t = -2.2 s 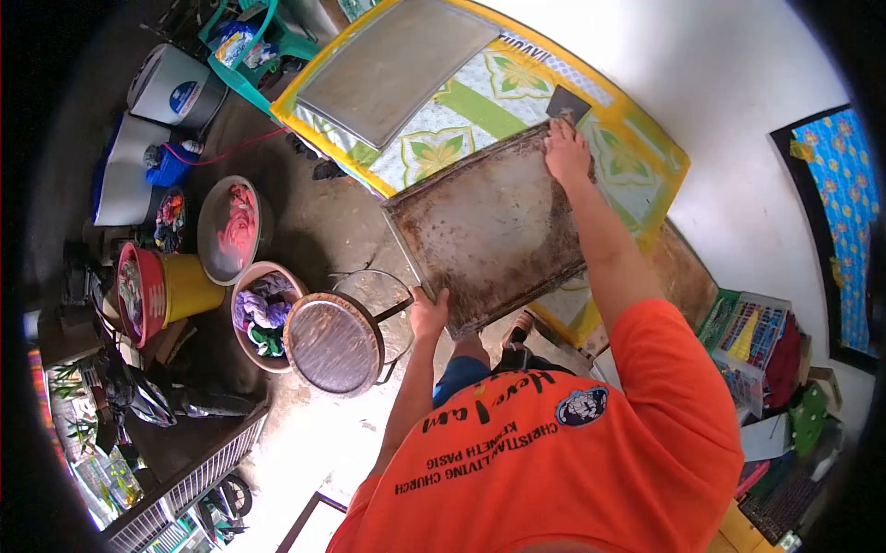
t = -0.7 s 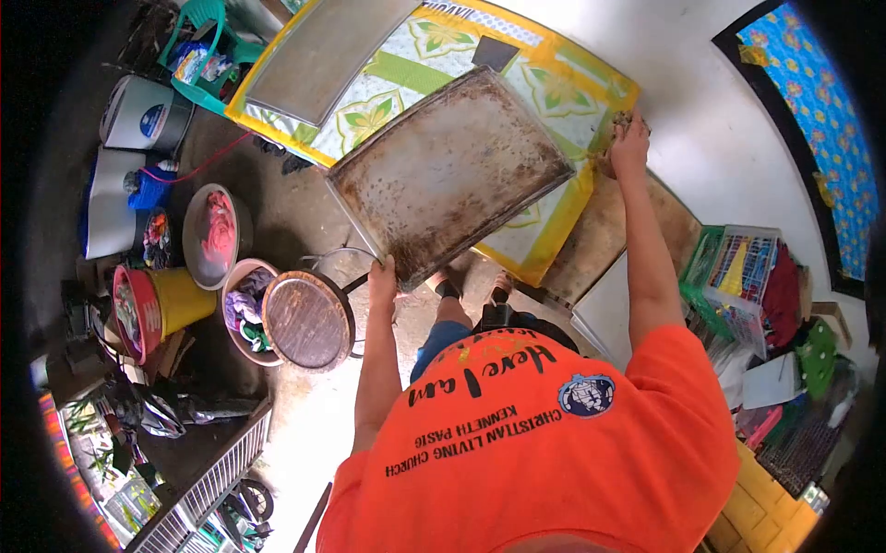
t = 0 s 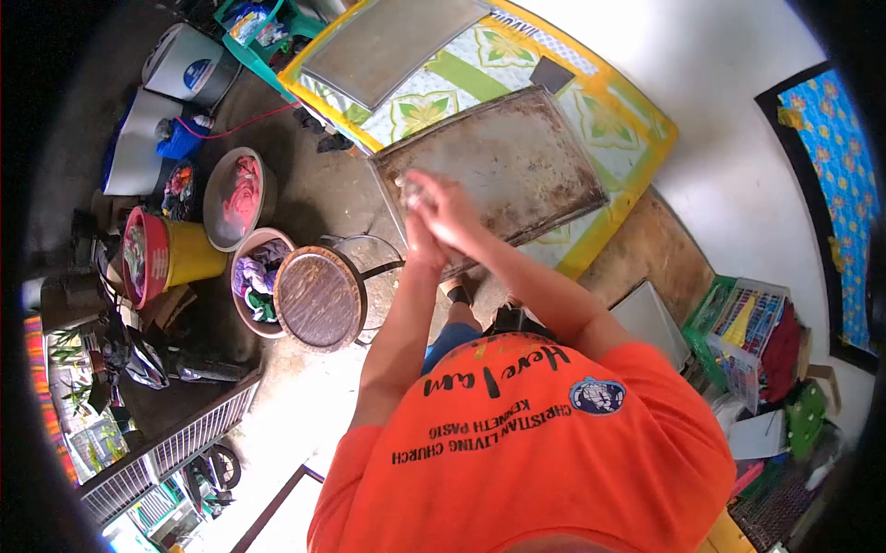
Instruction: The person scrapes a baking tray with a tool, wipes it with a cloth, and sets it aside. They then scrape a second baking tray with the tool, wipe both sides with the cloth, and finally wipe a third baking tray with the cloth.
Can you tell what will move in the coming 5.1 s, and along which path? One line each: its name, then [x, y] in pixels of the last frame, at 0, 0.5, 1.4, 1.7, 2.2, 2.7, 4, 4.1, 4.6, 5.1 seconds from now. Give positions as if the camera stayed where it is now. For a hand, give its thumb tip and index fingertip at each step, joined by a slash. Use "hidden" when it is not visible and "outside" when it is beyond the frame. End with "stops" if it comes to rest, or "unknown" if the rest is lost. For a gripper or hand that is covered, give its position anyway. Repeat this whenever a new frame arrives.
dark stained baking tray: [491, 177] [478, 185] [490, 173] [493, 178] [504, 178] [489, 186] [492, 134] [471, 119] [452, 110] [460, 93]
brown cloth: [413, 191] [495, 133] [390, 168] [492, 226] [405, 199] [584, 121] [680, 182] [628, 164] [519, 25] [487, 155]
left hand: [413, 197]/[444, 182] [434, 246]/[412, 216] [384, 239]/[419, 245] [402, 240]/[418, 244] [429, 243]/[429, 248] [426, 245]/[419, 255] [383, 149]/[381, 115] [383, 121]/[374, 93] [400, 98]/[376, 115] [391, 89]/[370, 102]
right hand: [426, 198]/[431, 170] [502, 103]/[521, 98] [403, 185]/[391, 164] [504, 234]/[487, 222] [412, 206]/[396, 189] [585, 139]/[586, 114] [696, 170]/[715, 157] [650, 145]/[669, 128] [515, 28]/[536, 7] [490, 144]/[505, 145]

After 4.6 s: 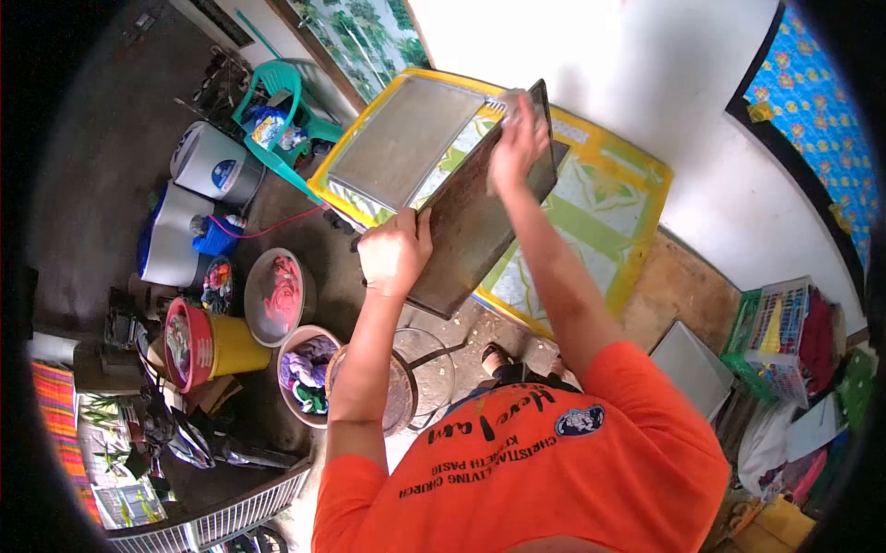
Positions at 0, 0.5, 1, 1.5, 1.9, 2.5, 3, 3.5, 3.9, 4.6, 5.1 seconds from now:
dark stained baking tray: [471, 214] [473, 196] [484, 200] [489, 197] [488, 197] [490, 207] [477, 205] [489, 195] [468, 214] [475, 201] [476, 202]
brown cloth: [509, 124] [508, 242] [500, 240] [428, 294] [442, 253] [367, 275] [429, 306] [416, 250] [517, 157] [536, 218] [433, 326]
left hand: [428, 212]/[410, 228] [418, 204]/[404, 217] [436, 207]/[412, 217] [427, 199]/[409, 214] [427, 193]/[415, 210] [428, 195]/[418, 205] [421, 191]/[416, 200] [416, 180]/[421, 198] [440, 206]/[418, 217] [428, 200]/[411, 212] [424, 200]/[410, 207]
right hand: [506, 127]/[519, 104] [508, 231]/[522, 229] [504, 230]/[500, 222] [436, 308]/[433, 299] [451, 272]/[444, 254] [383, 298]/[379, 280] [447, 325]/[439, 312] [423, 280]/[414, 262] [517, 163]/[530, 140] [542, 209]/[536, 209] [426, 321]/[422, 314]

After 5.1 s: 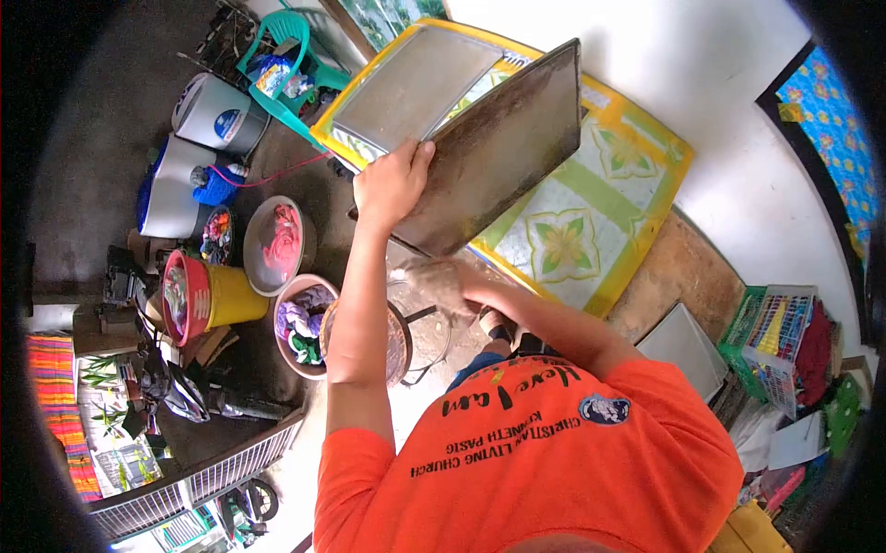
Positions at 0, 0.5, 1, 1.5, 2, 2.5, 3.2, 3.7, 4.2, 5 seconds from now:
dark stained baking tray: [487, 155] [492, 172] [484, 154] [497, 99] [495, 119] [493, 150] [486, 156] [488, 153] [502, 170] [584, 262]
brown cloth: [432, 282] [498, 118] [592, 115] [518, 205] [429, 279] [508, 192] [372, 220] [399, 246] [543, 227] [636, 340]
left hand: [430, 148]/[415, 155] [437, 186]/[420, 194] [394, 215]/[382, 213] [411, 161]/[401, 164] [430, 167]/[414, 174] [445, 153]/[425, 158] [336, 176]/[338, 153] [409, 171]/[392, 178] [428, 193]/[419, 188] [519, 327]/[508, 311]
right hand: [425, 276]/[421, 268] [518, 112]/[520, 93] [604, 108]/[603, 104] [518, 190]/[517, 187] [405, 267]/[394, 264] [505, 188]/[516, 166] [385, 262]/[366, 247] [429, 267]/[415, 259] [553, 208]/[559, 197] [652, 319]/[635, 318]

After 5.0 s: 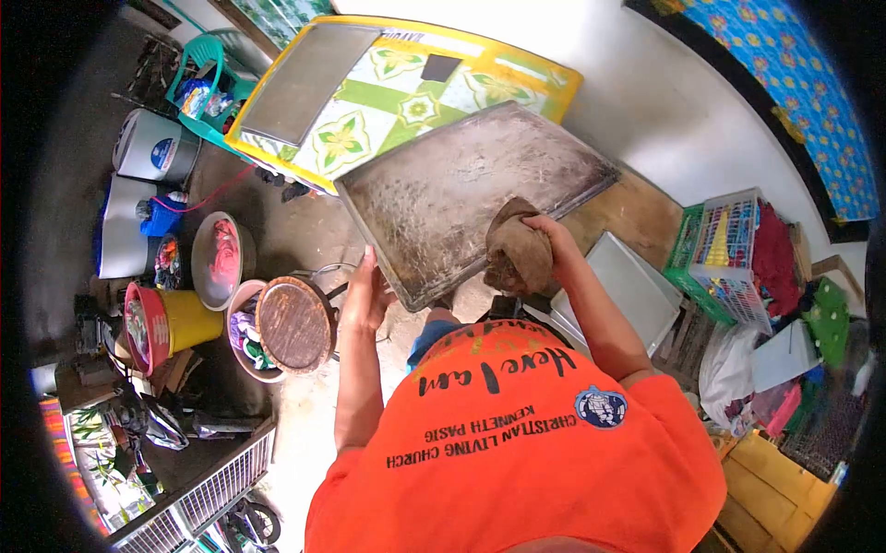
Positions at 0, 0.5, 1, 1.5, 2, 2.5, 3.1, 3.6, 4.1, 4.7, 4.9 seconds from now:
dark stained baking tray: [471, 196] [582, 217] [599, 280] [619, 294] stops
brown cloth: [518, 249] [595, 315] [584, 302] [578, 293] [478, 222] [400, 176] [404, 180] [406, 180] [405, 178] [404, 177] [453, 147]
silver baking tray: [310, 80] [310, 80] [310, 80] [310, 80] [310, 80] [310, 80] [290, 76] [298, 70] [302, 58] [280, 65] [279, 87]
left hand: [375, 250]/[374, 243] [552, 221]/[556, 200] [577, 266]/[572, 255] [576, 255]/[573, 253] [435, 193]/[437, 211] [307, 154]/[295, 156] [294, 132]/[283, 144] [294, 123]/[290, 132] [298, 103]/[302, 108] [273, 116]/[273, 102] [268, 167]/[270, 146]
right hand: [527, 222]/[511, 227] [616, 279]/[604, 285] [611, 280]/[607, 289] [603, 266]/[598, 268] [481, 186]/[478, 190] [378, 173]/[381, 149] [375, 174]/[376, 148] [376, 175]/[378, 149] [375, 173]/[377, 149] [381, 171]/[387, 142] [435, 128]/[455, 114]

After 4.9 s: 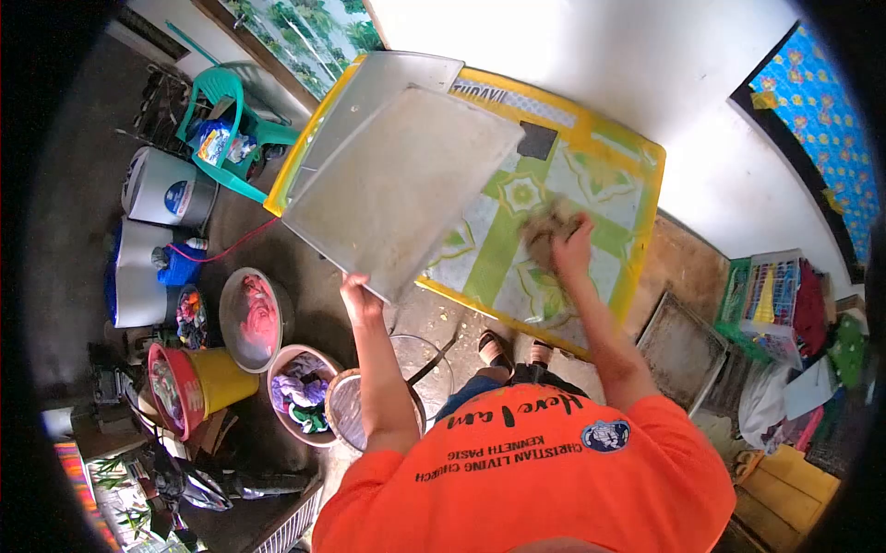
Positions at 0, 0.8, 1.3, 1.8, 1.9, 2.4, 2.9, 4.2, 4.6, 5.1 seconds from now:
brown cloth: [551, 232] [606, 181] stops
dark flat scraper: [537, 141] [531, 141] [550, 160] [508, 168] [517, 162] [504, 170] [524, 184] [523, 207] [560, 196] [539, 260]
silver baking tray: [404, 191] [490, 266] [502, 262] [490, 268] [489, 267] [482, 270] [488, 270] [500, 263] [493, 262] [505, 261]
left hand: [366, 278]/[357, 242] [438, 367]/[432, 354] [464, 357]/[454, 348] [463, 357]/[455, 347] [463, 357]/[455, 347] [463, 357]/[457, 348] [463, 359]/[457, 348] [476, 360]/[460, 346] stops
right hand: [558, 231]/[578, 214] [539, 150]/[552, 128] [547, 145]/[550, 139] [512, 160]/[524, 139] [516, 156]/[530, 137] [506, 165]/[521, 143] [523, 189]/[530, 179] [519, 220]/[519, 218] [551, 216]/[548, 204] [551, 268]/[550, 255]

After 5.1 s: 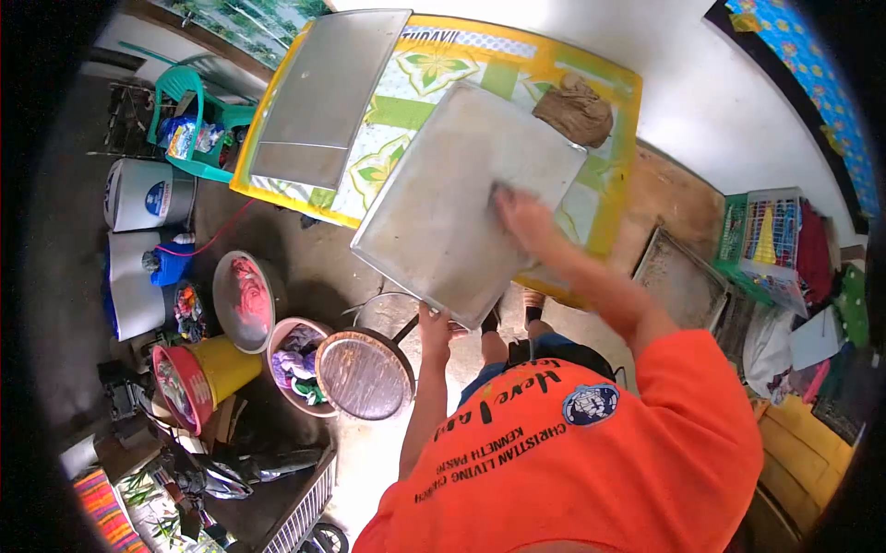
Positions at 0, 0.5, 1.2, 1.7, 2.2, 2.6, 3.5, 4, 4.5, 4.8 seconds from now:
dark flat scraper: [501, 196] [491, 231] [522, 186] [507, 212] [490, 211] [475, 199] [427, 180] [402, 209] [406, 262] [534, 167]
left hand: [449, 309]/[431, 295] [454, 307]/[438, 293] [456, 304]/[438, 291] [455, 304]/[439, 291] [453, 305]/[435, 290] [453, 305]/[436, 291] [453, 306]/[438, 292] [453, 306]/[437, 292] [472, 312]/[466, 303] [473, 318]/[465, 305]
right hand: [517, 205]/[513, 190] [507, 231]/[501, 214] [530, 208]/[520, 192] [522, 225]/[521, 219] [504, 215]/[515, 214] [481, 211]/[496, 215] [422, 201]/[439, 206] [403, 224]/[420, 220] [416, 262]/[432, 254] [511, 183]/[521, 189]

